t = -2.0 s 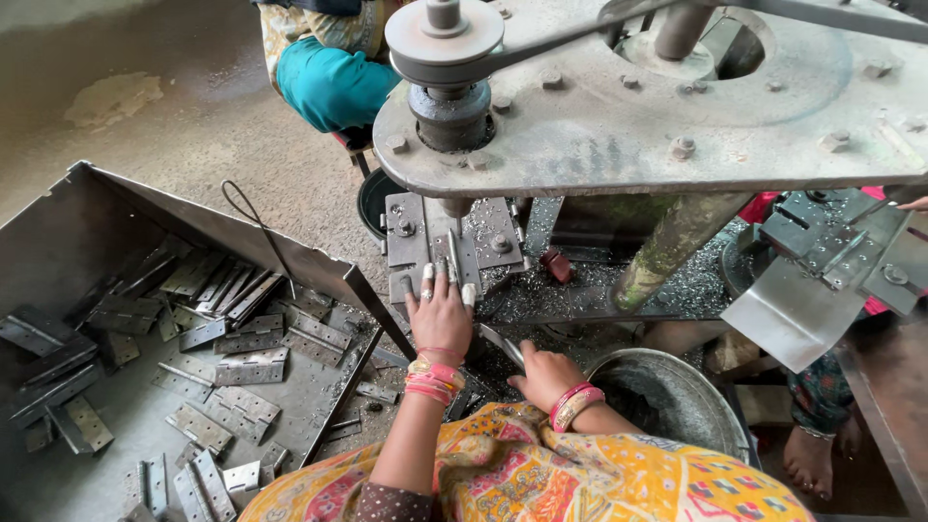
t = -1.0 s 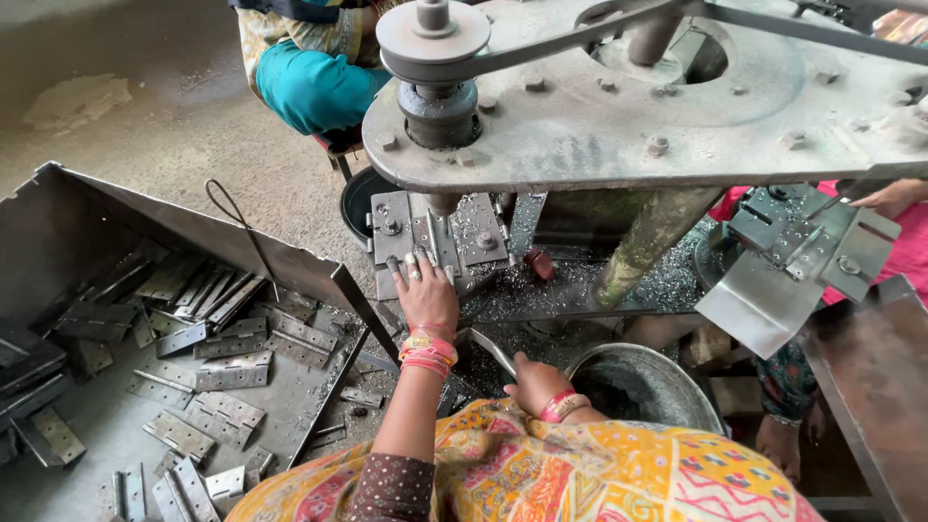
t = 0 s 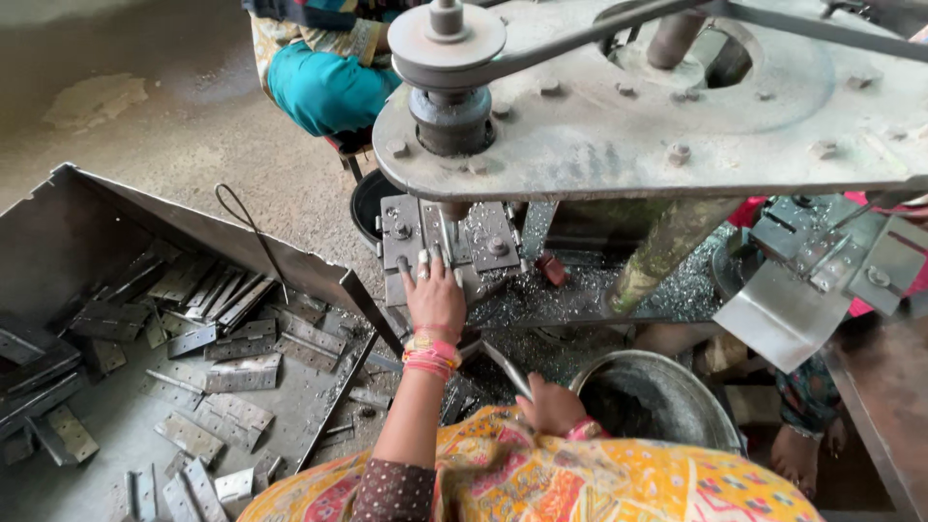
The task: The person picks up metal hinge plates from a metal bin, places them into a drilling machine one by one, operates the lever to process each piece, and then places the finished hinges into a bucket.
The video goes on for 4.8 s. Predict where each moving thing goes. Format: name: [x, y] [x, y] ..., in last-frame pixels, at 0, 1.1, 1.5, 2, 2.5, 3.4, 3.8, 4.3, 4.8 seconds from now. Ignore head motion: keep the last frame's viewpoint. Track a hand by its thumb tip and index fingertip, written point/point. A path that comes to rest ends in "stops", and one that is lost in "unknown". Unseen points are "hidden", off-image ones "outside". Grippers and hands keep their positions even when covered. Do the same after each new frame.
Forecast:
bent metal drill lever: [506, 368] [518, 334] [517, 337] [507, 344] [500, 346] [497, 348] [502, 355] stops
steel hinge: [442, 239] [217, 479] [214, 489] stops
steel hinge: [194, 494] [156, 495] [143, 495] [260, 355] [456, 280] [451, 262] [451, 265] [444, 251] [444, 232]
left hand: [451, 271]/[445, 265] [230, 436]/[208, 442] [218, 485]/[190, 503] [283, 364]/[253, 341] [476, 312]/[448, 287] [460, 301]/[447, 285] [456, 300]/[449, 289] [454, 287]/[444, 278] [449, 280]/[447, 273]
right hand: [516, 396]/[532, 376] [532, 366]/[556, 355] [526, 365]/[549, 354] [517, 374]/[538, 363] [511, 386]/[532, 366] [509, 384]/[527, 372] [514, 390]/[533, 371] [515, 392]/[530, 374] [514, 404]/[530, 383]

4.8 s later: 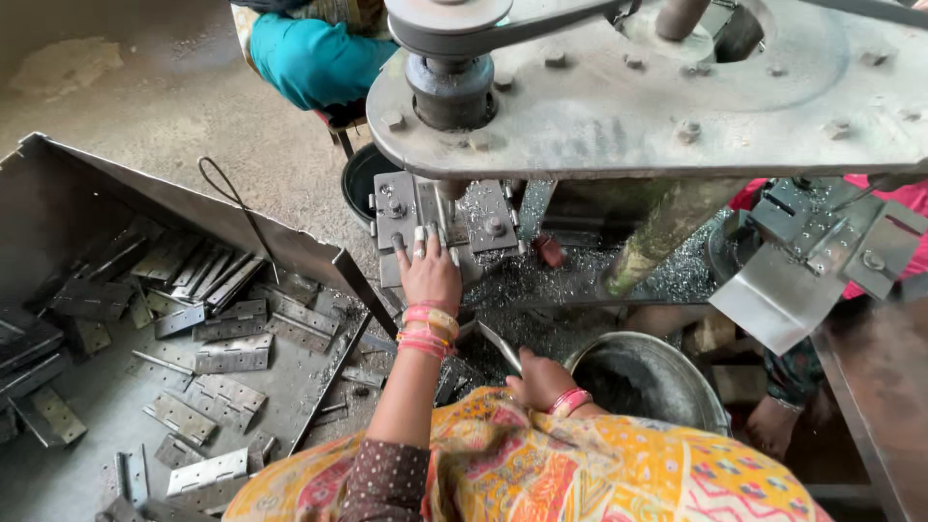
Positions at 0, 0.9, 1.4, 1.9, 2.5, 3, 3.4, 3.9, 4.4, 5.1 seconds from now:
bent metal drill lever: [500, 347] [488, 332] [487, 332] [493, 334] [499, 350] [500, 352] [498, 353] [498, 339] [520, 323] [508, 319]
steel hinge: [439, 220] [448, 270] [419, 236] [446, 265] [446, 254] [440, 238] [438, 218] [436, 214] [337, 317] hidden
left hand: [444, 270]/[442, 262] [456, 306]/[448, 292] [427, 255]/[422, 246] [463, 296]/[440, 274] [449, 288]/[440, 271] [451, 277]/[441, 268] [448, 255]/[443, 249] [440, 249]/[437, 246] [339, 324]/[330, 313] [182, 504]/[134, 521]
right hand: [508, 393]/[525, 373] [499, 335]/[522, 306] [497, 338]/[523, 306] [492, 349]/[511, 314] [509, 382]/[525, 358] [511, 387]/[525, 370] [508, 376]/[524, 363] [509, 373]/[525, 361] [531, 352]/[547, 333] [530, 333]/[539, 314]

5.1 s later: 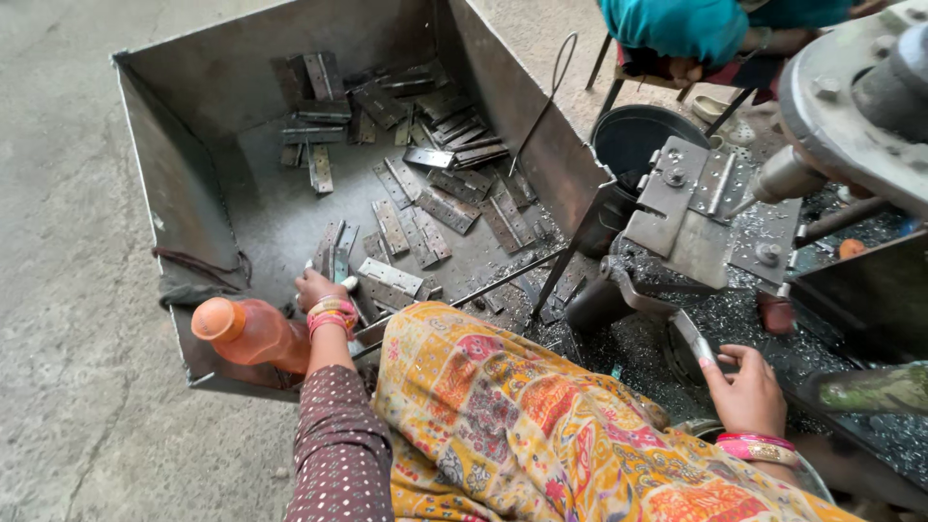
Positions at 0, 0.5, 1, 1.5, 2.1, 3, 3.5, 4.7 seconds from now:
bent metal drill lever: [690, 334] [689, 345] [673, 339] [658, 355] [663, 354] [663, 345] [687, 333] [683, 335]
dark steel hinge: [325, 261] [546, 196] [763, 249] [763, 221] [759, 209] [762, 186] [759, 216] [751, 231]
left hand: [341, 283]/[310, 270] [506, 226]/[502, 185] [690, 297]/[672, 265] [678, 275]/[671, 253] [679, 261]/[674, 241] [685, 220]/[677, 217] [678, 259]/[674, 250] [684, 270]/[673, 248]
right hand: [707, 361]/[728, 352] [687, 364]/[706, 354] [656, 371]/[691, 363] [651, 393]/[672, 391] [650, 399]/[673, 399] [652, 384]/[673, 385] [682, 349]/[722, 338] [675, 358]/[712, 342]

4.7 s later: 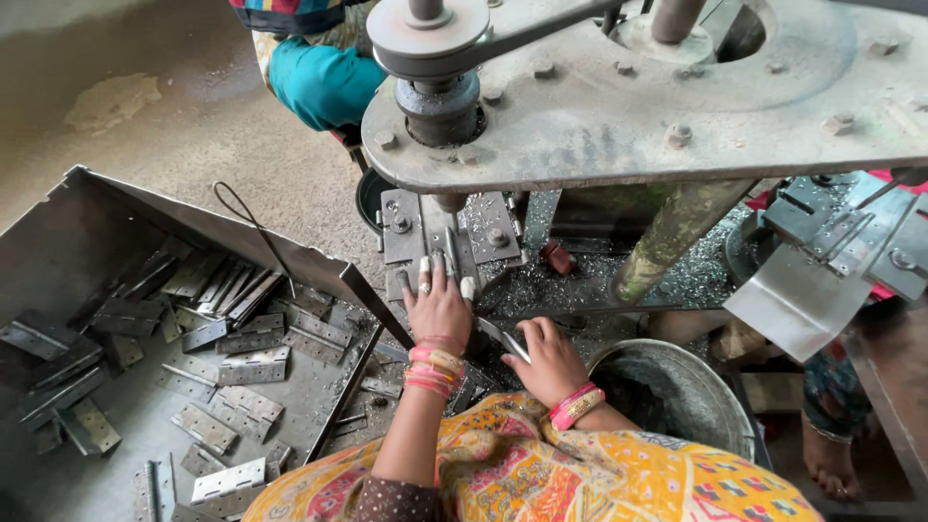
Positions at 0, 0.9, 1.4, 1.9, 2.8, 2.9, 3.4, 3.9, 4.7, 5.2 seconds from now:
bent metal drill lever: [502, 338] [511, 347] [510, 363] [512, 355] [532, 331] [538, 331] [513, 339] stops
dark steel hinge: [451, 258] [443, 236] [442, 234] [441, 215] [237, 454] [239, 459] [250, 494] stops
steel hinge: hidden hidden hidden hidden hidden [258, 447] [356, 270] [461, 275] [455, 240] [452, 232]
left hand: [466, 291]/[450, 278] [456, 283]/[447, 269] [455, 271]/[448, 260] [443, 248]/[441, 243] [254, 462]/[267, 433] [248, 456]/[259, 434] [351, 296]/[353, 266] [486, 314]/[463, 295] [460, 271]/[453, 263] [462, 267]/[455, 257]
right hand: [509, 360]/[523, 328] [524, 392]/[539, 378] [523, 389]/[538, 372] [520, 380]/[537, 361] [539, 356]/[556, 334] [543, 356]/[560, 337] [521, 367]/[538, 351] [514, 376]/[536, 353] [525, 373]/[543, 359] [521, 376]/[542, 359]

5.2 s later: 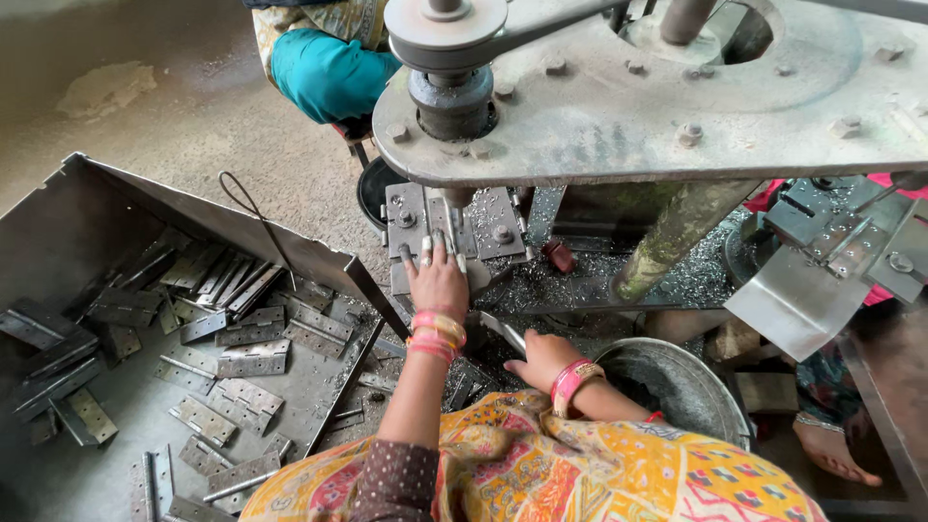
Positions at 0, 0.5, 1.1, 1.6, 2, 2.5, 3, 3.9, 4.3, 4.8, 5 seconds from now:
bent metal drill lever: [503, 332] [505, 337] [506, 337] [501, 340] [503, 339] [510, 355] [509, 357] [505, 345] [509, 344] [517, 351] [529, 336]
steel hinge: [447, 229] [443, 221] [447, 228] [445, 272] [435, 263] [452, 256] [446, 253] [447, 247] [443, 220] [433, 225] [389, 278]
left hand: [457, 264]/[449, 255] [446, 260]/[444, 252] [453, 266]/[451, 266] [445, 286]/[432, 282] [442, 297]/[420, 273] [464, 280]/[451, 274] [462, 288]/[448, 280] [458, 281]/[450, 266] [456, 276]/[448, 263] [456, 260]/[451, 248] [415, 292]/[408, 273]
right hand: [514, 373]/[535, 356] [513, 375]/[535, 358] [512, 360]/[531, 336] [506, 349]/[529, 315] [509, 359]/[527, 326] [522, 379]/[539, 366] [521, 388]/[535, 376] [516, 378]/[535, 359] [519, 386]/[534, 372] [533, 380]/[551, 371] [538, 370]/[563, 363]

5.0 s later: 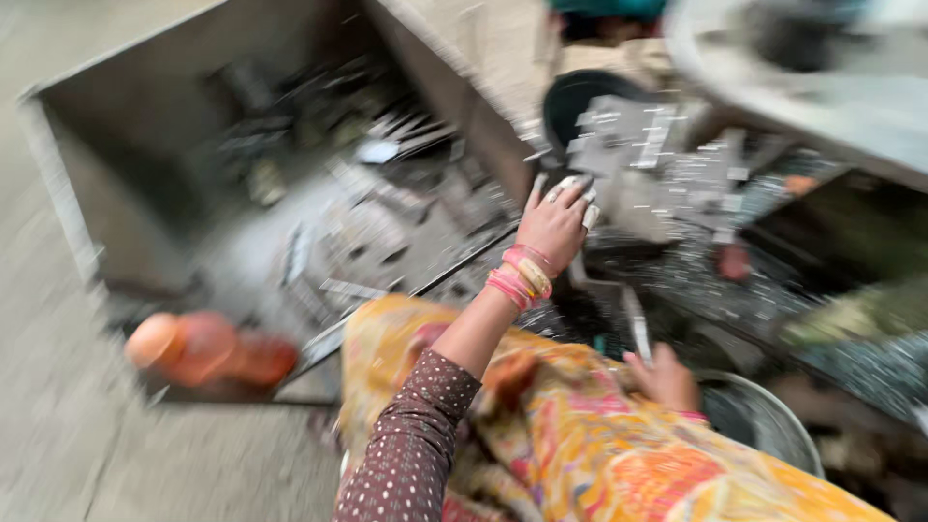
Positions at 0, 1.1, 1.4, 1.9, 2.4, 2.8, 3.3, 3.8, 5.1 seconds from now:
bent metal drill lever: [637, 322] [644, 319] [628, 318] [630, 316] [619, 320] [620, 333] [628, 323] [625, 313] [616, 337]
steel hinge: [577, 193] [396, 288] [354, 310] stops
steel hinge: hidden [414, 228] [584, 191] [625, 229] [624, 208] [631, 196] [637, 177] [627, 191] [635, 164]
left hand: [569, 222]/[572, 200] [395, 248]/[404, 227] [570, 225]/[582, 192] [626, 271]/[613, 239] [619, 243]/[610, 223] [617, 248]/[612, 223] [619, 222]/[616, 205] [610, 236]/[606, 221] [619, 187]/[617, 183]
right hand: [628, 357]/[655, 365] [639, 352]/[662, 355] [622, 352]/[647, 355] [617, 350]/[650, 350] [616, 358]/[643, 354] [618, 365]/[642, 355] [624, 355]/[647, 356] [620, 348]/[645, 350] [613, 361]/[636, 358]

